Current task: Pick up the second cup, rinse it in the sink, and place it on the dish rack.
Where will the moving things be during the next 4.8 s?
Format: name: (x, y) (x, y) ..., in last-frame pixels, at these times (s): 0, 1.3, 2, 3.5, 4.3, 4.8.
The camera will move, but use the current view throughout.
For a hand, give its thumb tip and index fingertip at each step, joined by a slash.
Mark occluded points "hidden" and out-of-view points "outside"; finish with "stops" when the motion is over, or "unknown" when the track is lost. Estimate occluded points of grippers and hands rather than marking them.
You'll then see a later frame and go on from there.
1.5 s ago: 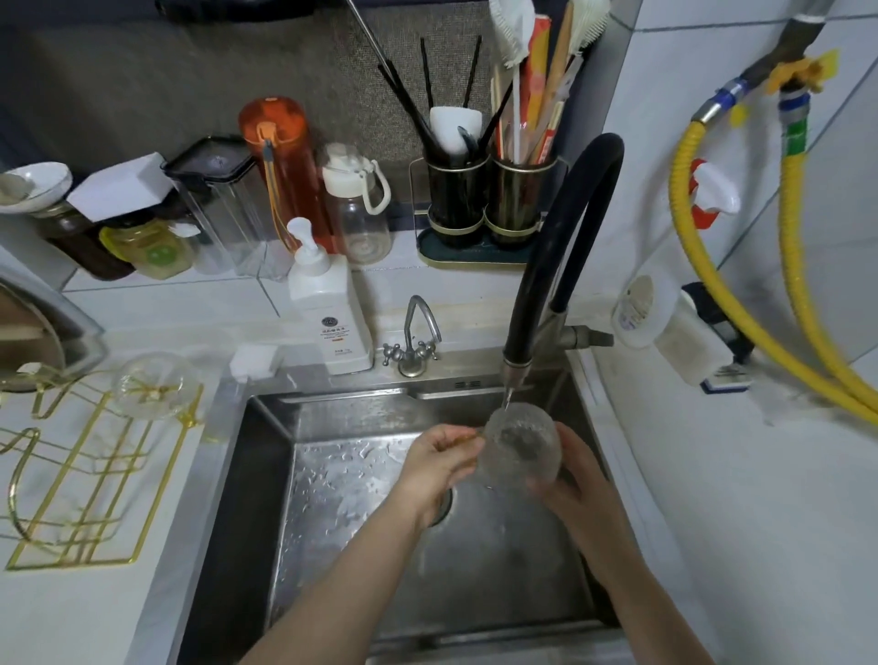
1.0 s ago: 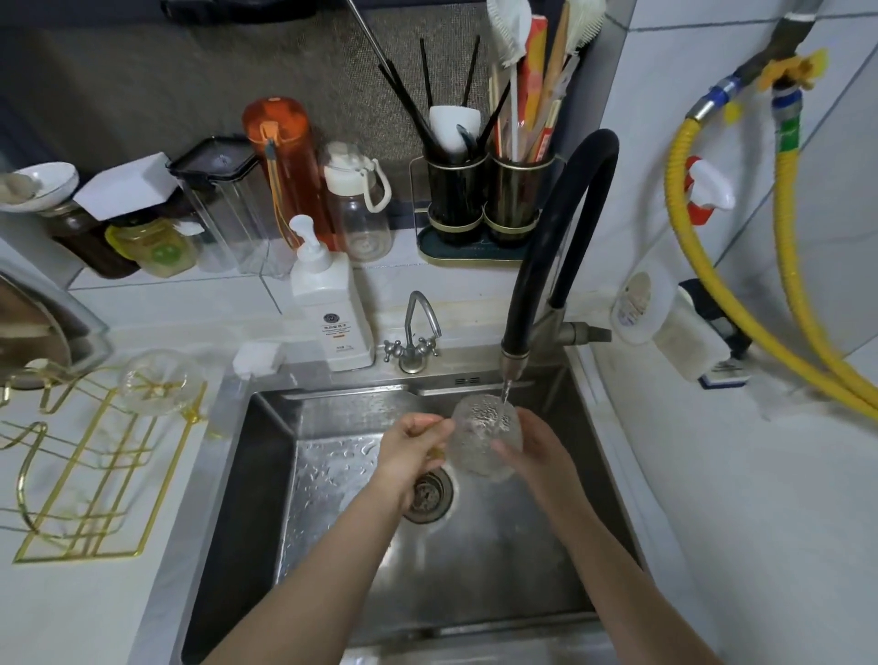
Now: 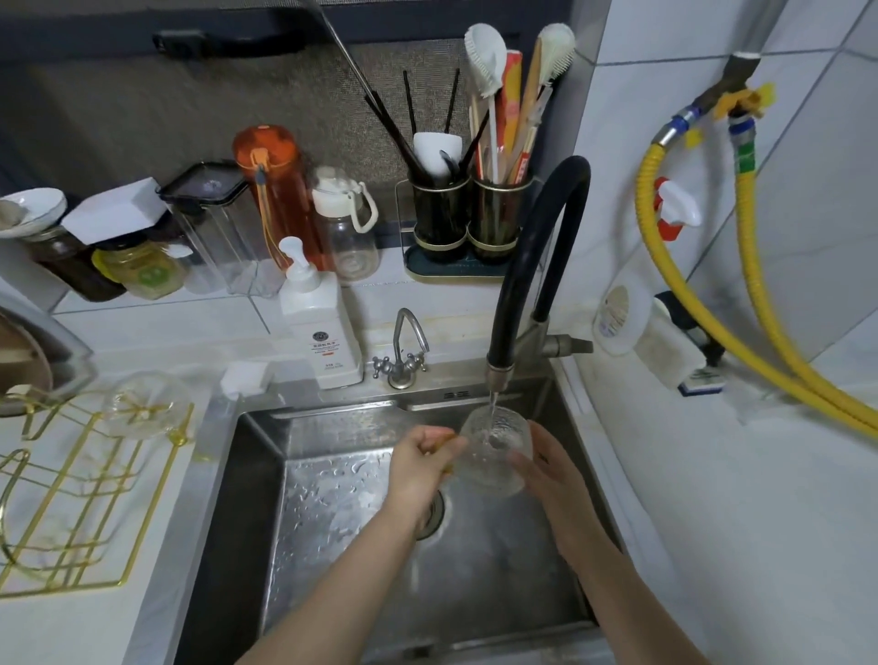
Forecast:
textured glass cup with gold handle: (494, 450) (533, 446) (485, 427) (517, 428) (504, 433) (479, 482)
left hand: (464, 437)/(454, 432) (513, 418)/(508, 404) (455, 424)/(450, 430) (486, 418)/(468, 425) (457, 418)/(450, 428) (475, 507)/(450, 451)
right hand: (500, 450)/(500, 426) (538, 433)/(543, 412) (478, 450)/(492, 398) (557, 385)/(566, 364) (536, 412)/(541, 372) (470, 521)/(496, 462)

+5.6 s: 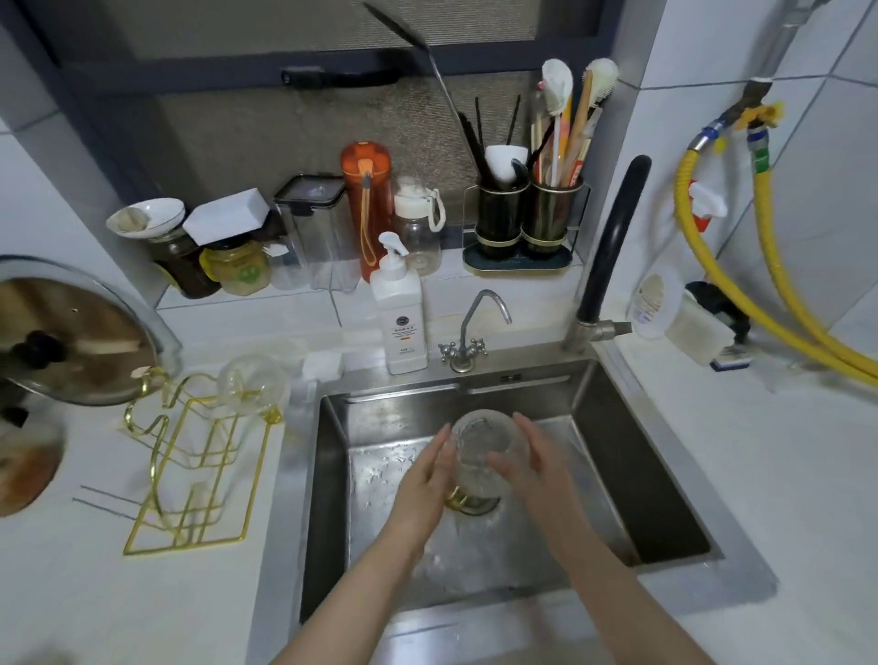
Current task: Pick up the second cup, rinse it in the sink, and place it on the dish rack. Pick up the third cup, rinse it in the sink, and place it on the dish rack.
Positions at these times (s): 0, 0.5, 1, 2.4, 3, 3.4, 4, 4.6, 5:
textured glass cup with gold handle: (486, 452) (365, 458) (244, 407) (230, 430) (233, 426) stops
left hand: (454, 445)/(454, 425) (339, 459)/(349, 455) (223, 426)/(221, 414) (226, 447)/(230, 438) (231, 434)/(254, 438) (235, 430)/(262, 441) (206, 565)/(210, 562) outside outside
right hand: (485, 455)/(507, 417) (362, 462)/(377, 430) (248, 400)/(261, 377) (252, 420)/(251, 405) (248, 377)/(270, 353) (254, 384)/(270, 358) (248, 512)/(241, 489) outside outside

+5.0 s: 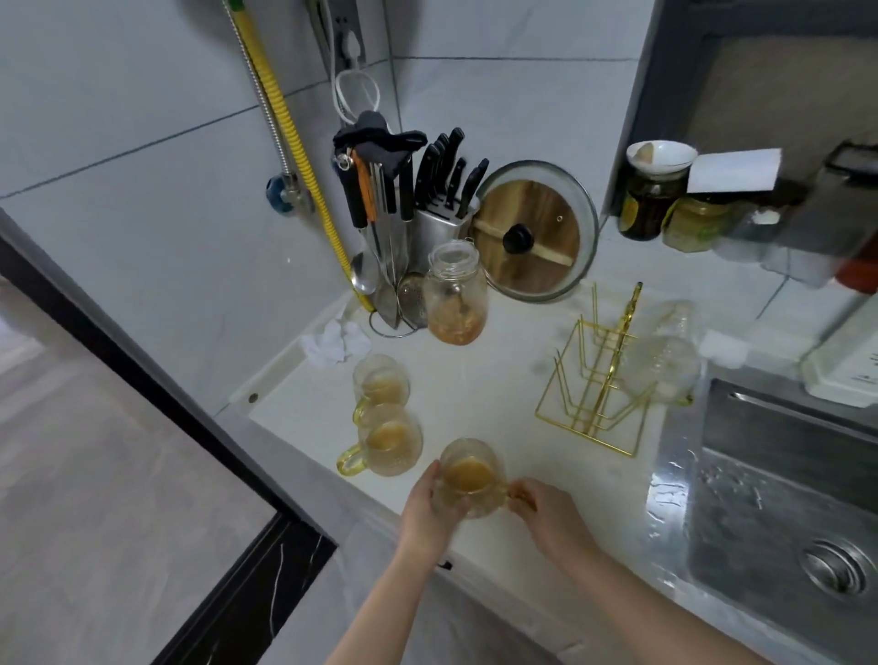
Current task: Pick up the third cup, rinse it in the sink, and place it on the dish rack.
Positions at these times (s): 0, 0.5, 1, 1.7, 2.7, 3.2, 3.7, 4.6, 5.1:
textured glass cup with gold handle: (469, 479) (614, 472) outside outside outside outside outside outside outside
left hand: (472, 496)/(436, 459) (636, 504)/(590, 443) outside outside outside outside outside outside outside
right hand: (508, 496)/(502, 495) (673, 516)/(661, 509) outside outside outside outside outside outside outside

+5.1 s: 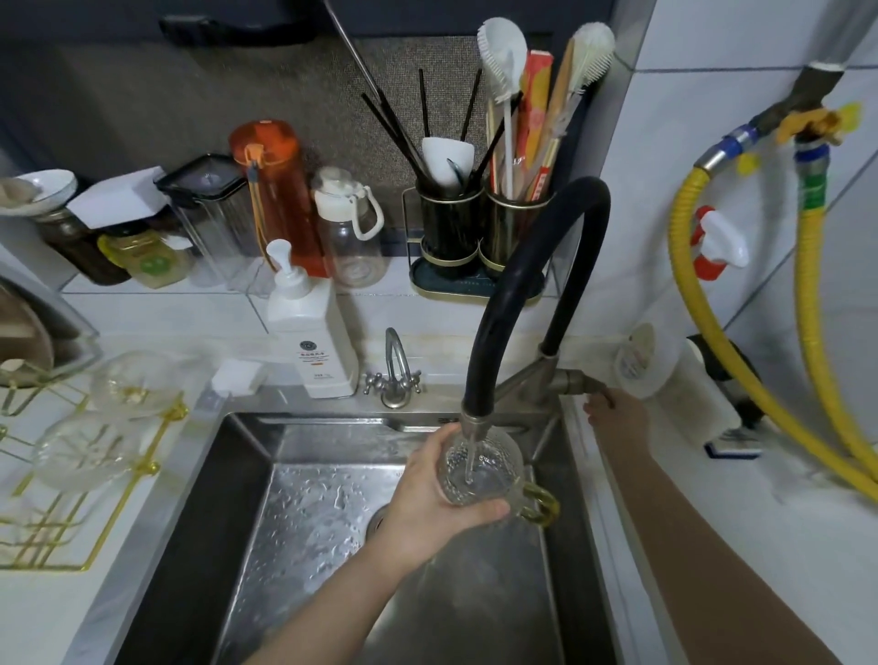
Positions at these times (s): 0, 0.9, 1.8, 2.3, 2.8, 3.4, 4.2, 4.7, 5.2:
textured glass cup with gold handle: (480, 470) (458, 477) (479, 491) (473, 501) (454, 509) (454, 498) (488, 497) (408, 468) (473, 486)
left hand: (516, 512)/(466, 423) (481, 504)/(454, 444) (479, 501)/(478, 462) (468, 511)/(465, 457) (446, 504)/(439, 454) (449, 470)/(440, 437) (506, 460)/(484, 447) (392, 429)/(407, 450) (479, 478)/(466, 460)
right hand: (590, 400)/(584, 406) (503, 505)/(499, 503) (524, 520)/(517, 517) (515, 529)/(514, 523) (492, 525)/(494, 520) (495, 510)/(495, 505) (492, 532)/(506, 496) (408, 465)/(428, 420) (505, 476)/(502, 485)

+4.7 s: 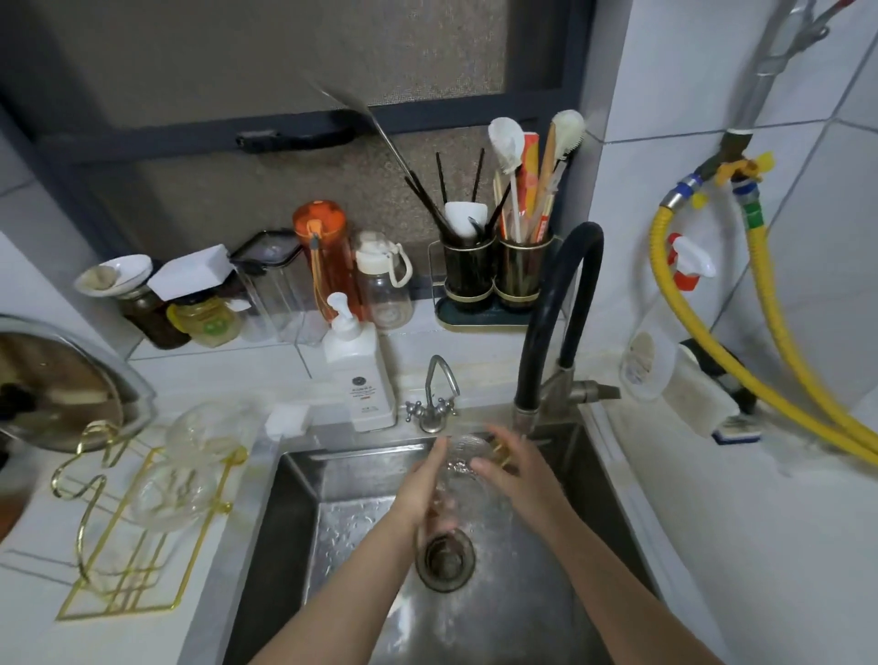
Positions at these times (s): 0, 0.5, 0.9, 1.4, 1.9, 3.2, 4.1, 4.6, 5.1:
textured glass cup with gold handle: (468, 469) (524, 479) (519, 500) (520, 524) (498, 496) (529, 470) (506, 552) (487, 570) (475, 591)
left hand: (451, 436)/(462, 456) (530, 468)/(514, 459) (519, 530)/(498, 462) (527, 515)/(510, 486) (511, 501)/(482, 455) (560, 487)/(514, 436) (515, 537)/(481, 517) (481, 544)/(468, 541) (464, 550)/(454, 565)
right hand: (469, 464)/(478, 427) (550, 466)/(548, 475) (556, 509)/(555, 502) (556, 522)/(554, 519) (536, 502)/(533, 492) (582, 402)/(600, 387) (554, 545)/(545, 541) (538, 553)/(531, 560) (500, 593)/(508, 546)

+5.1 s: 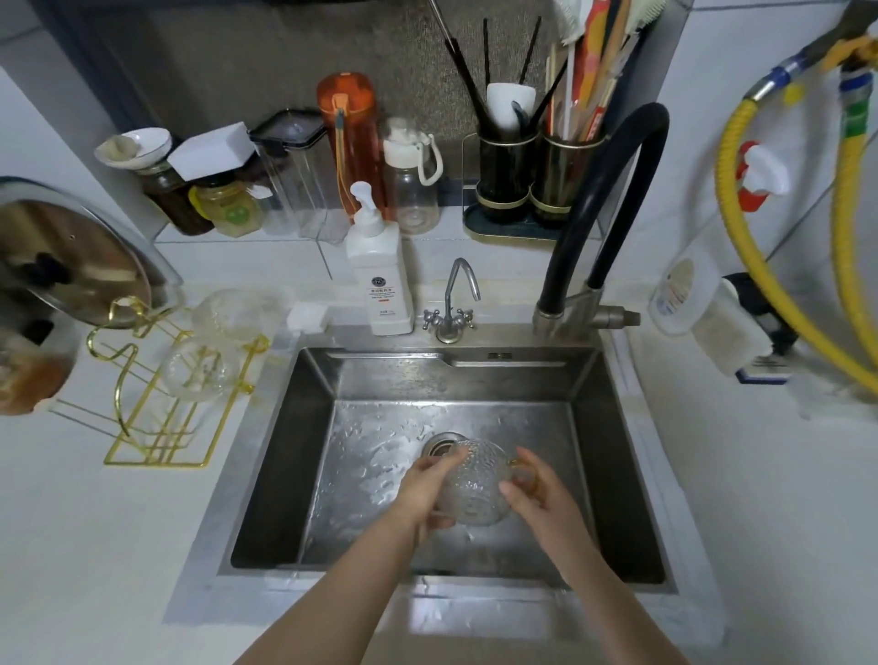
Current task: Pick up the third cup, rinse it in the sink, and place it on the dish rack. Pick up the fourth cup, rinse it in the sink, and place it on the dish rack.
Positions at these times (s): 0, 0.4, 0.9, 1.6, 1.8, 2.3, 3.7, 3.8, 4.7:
textured glass cup with gold handle: (475, 483) (488, 481) (472, 457) (238, 415) (174, 408) (166, 418) (169, 426) stops
left hand: (468, 446)/(457, 459) (481, 435)/(468, 448) (448, 436)/(445, 442) (191, 409)/(188, 392) (115, 402)/(117, 379) (117, 409)/(123, 397) outside outside outside
right hand: (498, 486)/(511, 448) (499, 500)/(510, 451) (497, 446)/(499, 447) (257, 412)/(256, 408) (190, 403)/(198, 396) (176, 415)/(198, 404) (45, 589)/(64, 550) outside/(11, 561) outside

